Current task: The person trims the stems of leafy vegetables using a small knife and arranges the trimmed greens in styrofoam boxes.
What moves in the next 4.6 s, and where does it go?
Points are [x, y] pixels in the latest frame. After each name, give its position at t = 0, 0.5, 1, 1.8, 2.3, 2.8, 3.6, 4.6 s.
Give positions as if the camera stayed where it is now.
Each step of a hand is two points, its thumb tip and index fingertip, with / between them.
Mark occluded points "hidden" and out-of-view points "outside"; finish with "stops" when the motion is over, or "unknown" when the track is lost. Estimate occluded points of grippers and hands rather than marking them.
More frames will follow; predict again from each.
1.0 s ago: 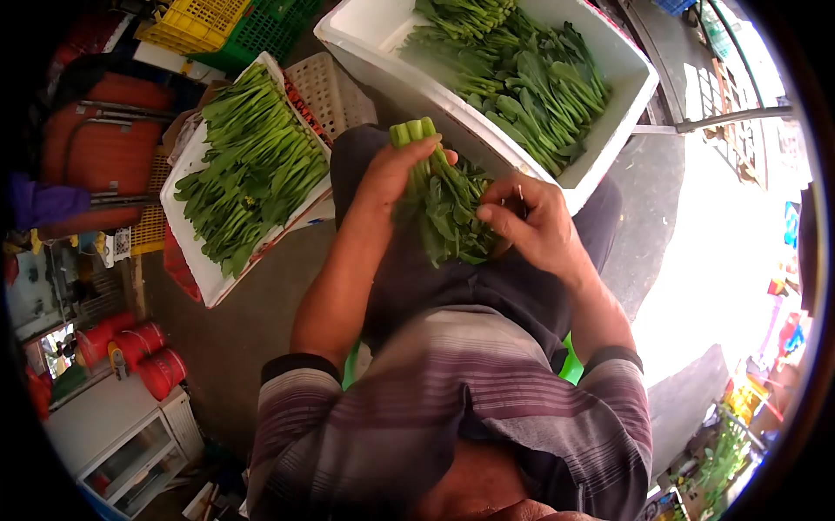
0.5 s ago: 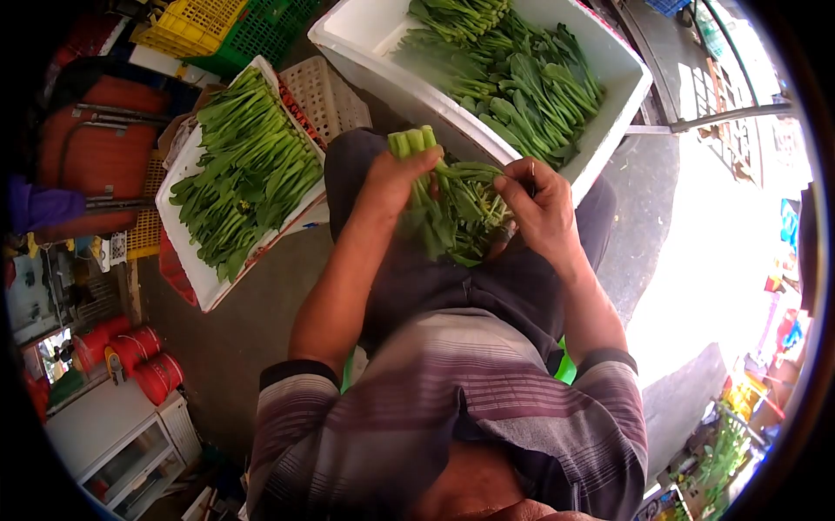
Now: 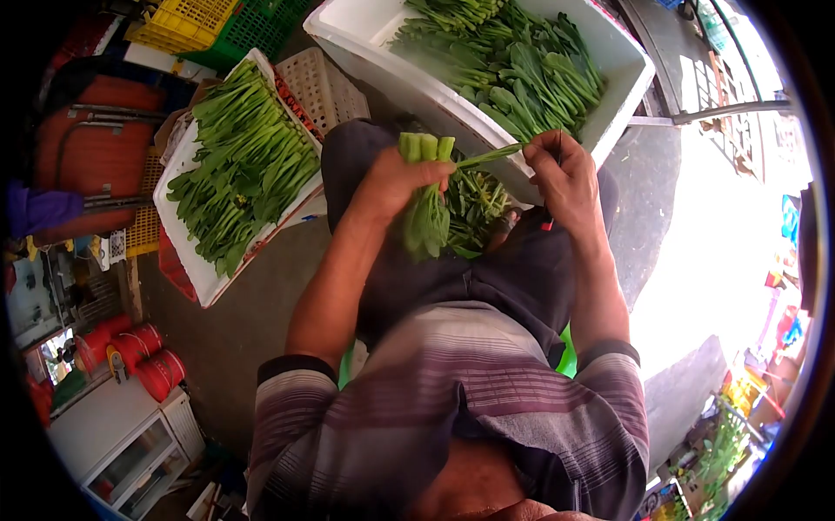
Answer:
bunch of leafy greens: [427, 190] [414, 184] [441, 190] [444, 201] [442, 199] [249, 167] [235, 115] [233, 109]
small knife with red handle: [547, 219] [563, 247] [491, 191] [477, 195] [485, 192] [482, 200] [459, 208] [449, 193]
single green leaf with stalk: [488, 156] [507, 179] hidden hidden hidden hidden hidden hidden
left hand: [447, 165]/[448, 162] [419, 151]/[425, 146] [463, 194]/[461, 180] [460, 203]/[457, 196] [465, 208]/[457, 198] [268, 156]/[262, 147] [266, 103]/[248, 97] [266, 128]/[245, 113]
right hand: [529, 147]/[529, 155] [532, 194]/[536, 197] [498, 209]/[494, 172] [485, 215]/[478, 183] [494, 201]/[479, 179] [480, 202]/[475, 192] [457, 213]/[458, 209] [447, 193]/[447, 193]

